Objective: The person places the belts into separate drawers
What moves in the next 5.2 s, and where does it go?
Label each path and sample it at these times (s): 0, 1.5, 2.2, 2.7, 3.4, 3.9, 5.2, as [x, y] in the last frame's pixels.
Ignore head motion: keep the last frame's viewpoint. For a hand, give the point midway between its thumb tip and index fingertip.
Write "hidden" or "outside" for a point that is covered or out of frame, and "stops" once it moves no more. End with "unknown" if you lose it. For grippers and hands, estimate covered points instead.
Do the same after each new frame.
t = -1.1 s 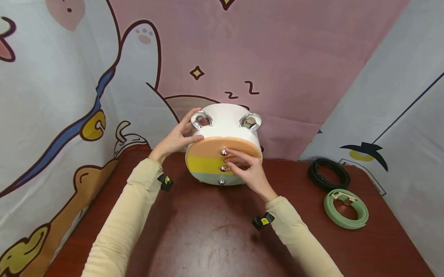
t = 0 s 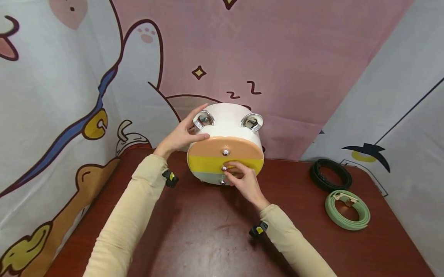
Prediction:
yellow drawer: [224, 165] [225, 169] [224, 171] [224, 173] [224, 176] [224, 179] [224, 183]
right hand: [229, 170] [226, 174] [227, 181] [227, 185] [226, 192] [227, 198] [226, 205]

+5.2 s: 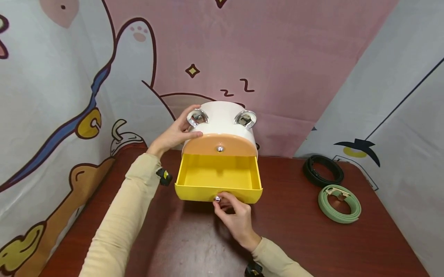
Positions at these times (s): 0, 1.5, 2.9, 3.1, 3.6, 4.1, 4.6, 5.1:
right hand: [221, 201] [220, 205] [271, 194] [275, 192] [285, 185] [304, 188] [326, 191] [356, 192]

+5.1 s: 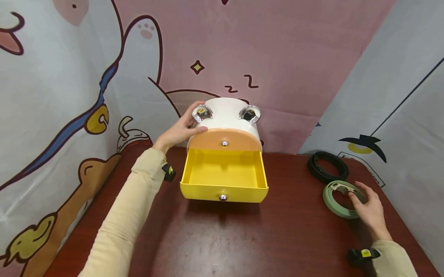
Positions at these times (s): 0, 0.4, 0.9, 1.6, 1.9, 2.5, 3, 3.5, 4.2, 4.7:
coiled green belt: [344, 199] [343, 199] [343, 199] [336, 201] [332, 200] [313, 198] [299, 195] [294, 187] [293, 182] [291, 171]
right hand: [361, 188] [363, 187] [362, 191] [352, 192] [349, 193] [331, 190] [317, 186] [313, 179] [312, 171] [308, 161]

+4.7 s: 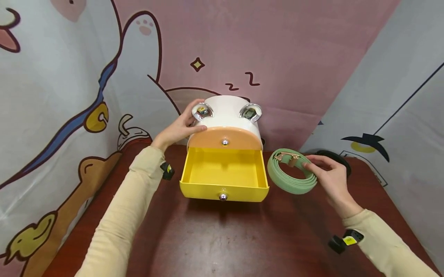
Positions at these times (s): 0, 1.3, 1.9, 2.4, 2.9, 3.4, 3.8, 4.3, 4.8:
coiled green belt: [293, 171] [256, 164] [247, 166] [239, 167] [234, 170] stops
right hand: [310, 161] [272, 151] [263, 151] [252, 152] [241, 157] [245, 160] [244, 170] [235, 188] [229, 198]

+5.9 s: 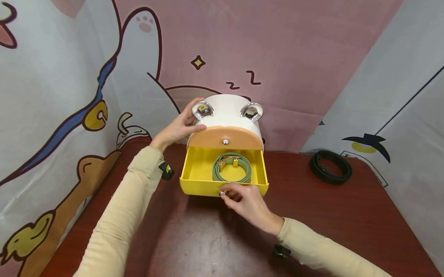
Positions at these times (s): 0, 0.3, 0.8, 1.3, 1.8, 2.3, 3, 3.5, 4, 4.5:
yellow drawer: [224, 173] [224, 171] [224, 167] [224, 163] [225, 162] [224, 161] [225, 156] stops
right hand: [225, 195] [225, 191] [225, 182] [226, 175] [226, 171] [227, 167] [227, 160] [227, 160] [227, 162] [225, 172]

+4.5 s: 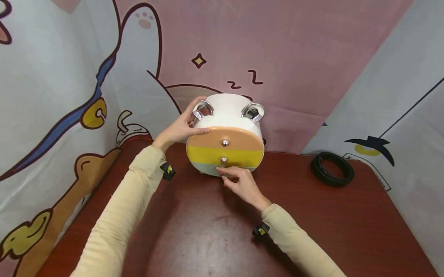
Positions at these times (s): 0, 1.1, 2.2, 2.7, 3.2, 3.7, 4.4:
pale green drawer: [221, 171] [221, 171] [221, 175] [222, 176] [222, 179] [222, 182] [222, 187]
right hand: [225, 173] [224, 176] [223, 184] [223, 188] [222, 194] [222, 200] [222, 210]

